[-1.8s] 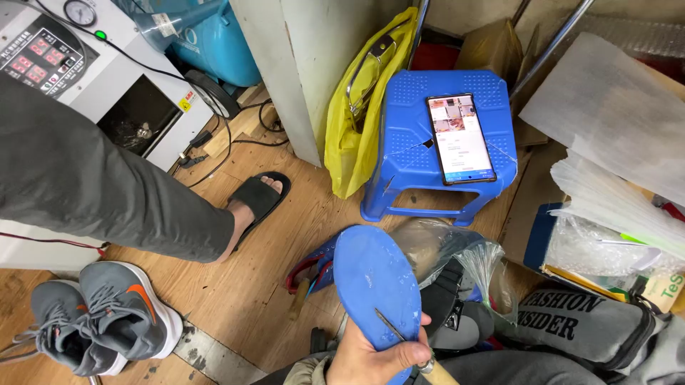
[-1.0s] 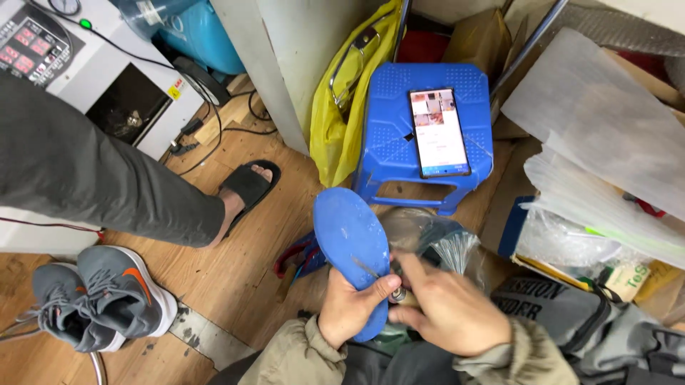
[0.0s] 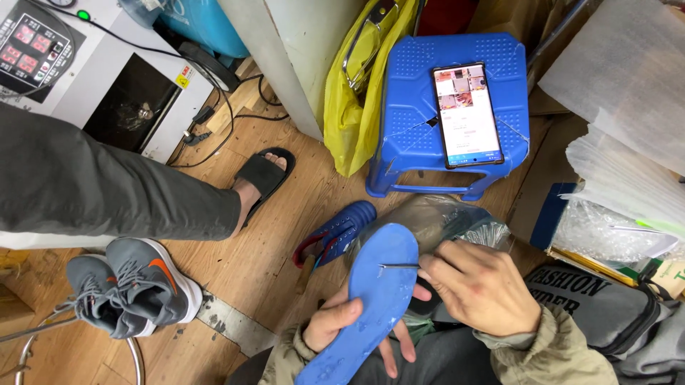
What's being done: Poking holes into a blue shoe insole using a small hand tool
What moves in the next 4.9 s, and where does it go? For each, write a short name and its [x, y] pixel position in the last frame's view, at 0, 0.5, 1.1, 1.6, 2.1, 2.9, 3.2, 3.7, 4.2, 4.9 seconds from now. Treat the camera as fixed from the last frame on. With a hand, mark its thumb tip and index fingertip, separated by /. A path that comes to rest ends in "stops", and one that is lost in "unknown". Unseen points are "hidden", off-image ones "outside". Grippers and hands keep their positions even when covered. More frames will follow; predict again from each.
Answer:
wooden-handled awl: [421, 267] [417, 272] [412, 272] [409, 277] [408, 266] stops
left hand: [359, 306]/[405, 268] [345, 297]/[407, 295] [345, 297]/[405, 295] [344, 294]/[406, 294] [340, 293]/[400, 296] [345, 292]/[401, 286] [345, 291]/[401, 286] [349, 293]/[401, 281] [351, 298]/[405, 298] [352, 299]/[407, 292]
right hand: [432, 271]/[427, 263] [439, 280]/[417, 260] [434, 286]/[408, 266] [426, 290]/[405, 273] [424, 281]/[403, 266] [430, 288]/[405, 268] [431, 286]/[405, 269] [435, 287]/[406, 269] stops

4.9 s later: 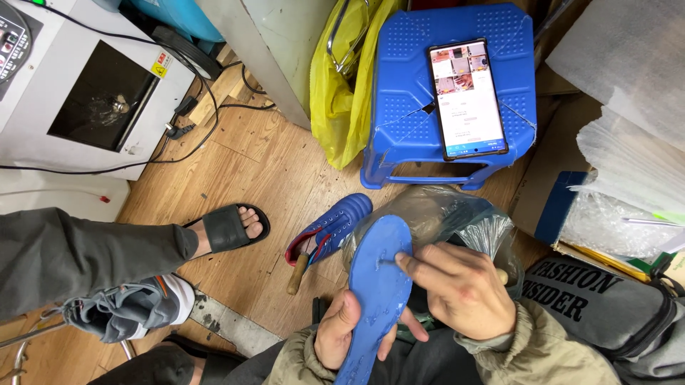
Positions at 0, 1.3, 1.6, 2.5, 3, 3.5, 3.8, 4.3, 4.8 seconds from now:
blue shoe insole: [378, 295] [376, 295] [379, 295] [363, 284] [367, 285] [369, 285] [366, 283] [364, 282] [358, 280]
wooden-handled awl: [406, 263] [405, 269] [404, 263] [449, 263] [452, 255] [452, 261] stops
left hand: [344, 297]/[403, 287] [341, 295]/[403, 279] [343, 294]/[404, 283] [332, 274]/[386, 263] [334, 276]/[389, 260] [337, 277]/[393, 268] [337, 277]/[390, 267] [333, 277]/[389, 262] [327, 275]/[378, 251]
right hand: [433, 278]/[402, 260] [429, 285]/[400, 266] [430, 280]/[401, 262] [433, 293]/[410, 275] [426, 289]/[411, 278] [433, 291]/[410, 278] [435, 287]/[411, 275] [432, 289]/[411, 277] [430, 281]/[406, 274]

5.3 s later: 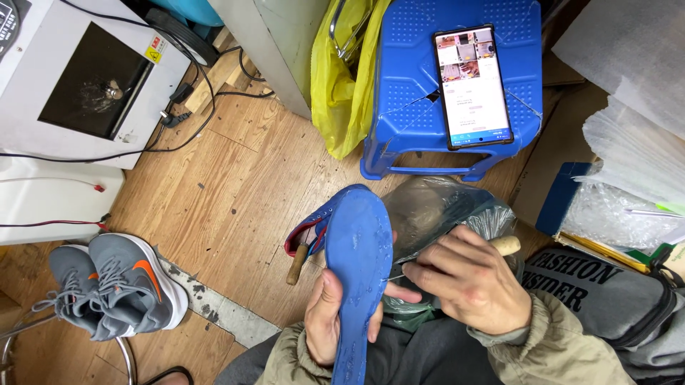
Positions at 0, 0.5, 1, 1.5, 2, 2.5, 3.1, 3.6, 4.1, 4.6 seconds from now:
blue shoe insole: [359, 278] [357, 284] [353, 285] [357, 285] [373, 289] [366, 272] [357, 264] [361, 254] [373, 272] [383, 265]
wooden-handled awl: [452, 262] [452, 263] [450, 258] [443, 273] [435, 290] [536, 172] [560, 95] [581, 29] [488, 212] [461, 241]
black smartphone: [472, 87] [472, 87] [472, 87] [472, 87] [472, 87] [472, 87] [471, 79] [487, 64] [484, 73] [484, 73]
left hand: [322, 274]/[378, 243] [320, 282]/[377, 246] [314, 286]/[365, 245] [324, 291]/[370, 261] [367, 307]/[382, 259] [339, 275]/[374, 249] [331, 262]/[367, 249] [331, 256]/[368, 243] [326, 260]/[382, 224] [381, 247]/[402, 236]
right hand: [430, 280]/[407, 270] [427, 283]/[405, 272] [425, 277]/[405, 270] [401, 284]/[404, 272] [397, 295]/[392, 284] [489, 157]/[498, 156] [485, 114]/[480, 71] [519, 38]/[482, 16] [432, 221]/[431, 183] [478, 202]/[453, 178]

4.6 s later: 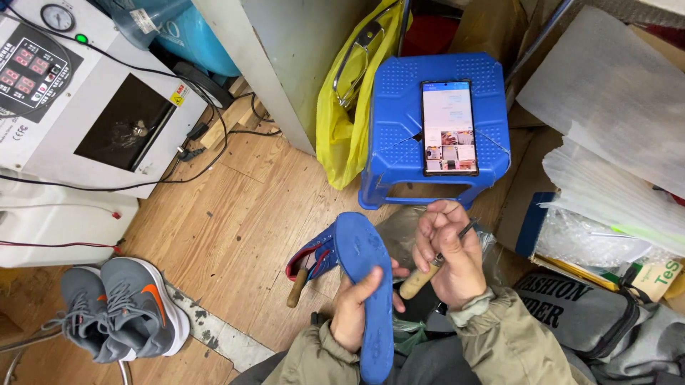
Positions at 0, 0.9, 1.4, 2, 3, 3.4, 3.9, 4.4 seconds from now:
blue shoe insole: [372, 287] [360, 287] [360, 298] [374, 311] [375, 320] stops
wooden-handled awl: [437, 262] [449, 94] [438, 164] [406, 291] [434, 294] [439, 296] [436, 293] [435, 291]
left hand: [370, 270]/[389, 260] [354, 282]/[366, 246] [305, 281]/[380, 250] [333, 299]/[395, 287] [336, 308]/[396, 295] stops
right hand: [448, 228]/[429, 209] [426, 105]/[480, 74] [421, 162]/[434, 147] [400, 298]/[386, 283] [409, 306]/[388, 288] [408, 310]/[389, 288] [412, 310]/[387, 289] [411, 310]/[388, 296]

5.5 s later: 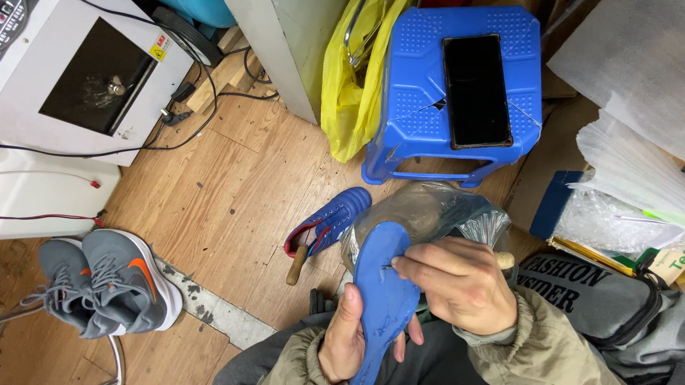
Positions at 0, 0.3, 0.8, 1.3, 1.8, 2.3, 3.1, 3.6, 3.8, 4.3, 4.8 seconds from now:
blue shoe insole: [385, 299] [381, 301] [373, 306] [371, 305] [374, 305] [373, 305] [373, 304] [372, 306] [370, 307] [372, 304] [374, 301]
wooden-handled awl: [447, 263] [441, 267] [427, 273] [428, 272] [433, 279] [429, 283] [428, 280] [428, 280] [428, 281] [430, 271] [429, 267]
left hand: [343, 287]/[406, 280] [337, 291]/[401, 277] [332, 296]/[394, 275] [330, 301]/[396, 282] [337, 304]/[392, 285] [338, 306]/[388, 285] [337, 306]/[389, 284] [335, 310]/[389, 291] [335, 309]/[391, 293] [331, 305]/[397, 286] [333, 301]/[395, 280]
right hand: [418, 279]/[400, 266] [415, 288]/[395, 272] [399, 295]/[382, 280] [396, 298]/[380, 273] [398, 286]/[386, 272] [398, 293]/[384, 279] [398, 285]/[385, 275] [392, 291]/[382, 280] [392, 294]/[382, 282] [398, 294]/[385, 276] [399, 293]/[384, 270]

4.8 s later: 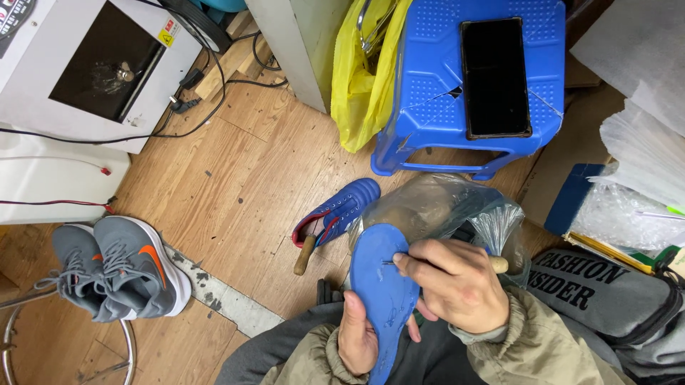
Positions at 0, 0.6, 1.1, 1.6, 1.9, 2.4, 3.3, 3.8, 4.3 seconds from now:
blue shoe insole: [385, 297] [390, 299] [394, 296] [346, 280] [406, 314] [366, 293] [374, 275] [397, 293] [386, 302]
wooden-handled awl: [444, 263] [450, 259] [455, 264] [528, 222] [485, 247] [504, 229] [498, 250] [447, 265] [451, 247]
clear plastic bag of shoes: [439, 227] [439, 227] [439, 227] [439, 227] [438, 240] [431, 245] [426, 226] stops
left hand: [343, 297]/[407, 276] [350, 292]/[410, 273] [353, 288]/[417, 274] [337, 272]/[371, 254] [422, 307]/[425, 284] [378, 279]/[375, 250] [396, 277]/[401, 246] [422, 293]/[413, 261] [333, 262]/[421, 265]
right hand: [412, 290]/[397, 266] [420, 280]/[400, 261] [429, 273]/[409, 263] [487, 229]/[489, 216] [466, 257]/[484, 238] [481, 234]/[492, 226] [468, 222]/[456, 213] [452, 238]/[432, 224] [435, 252]/[423, 240]

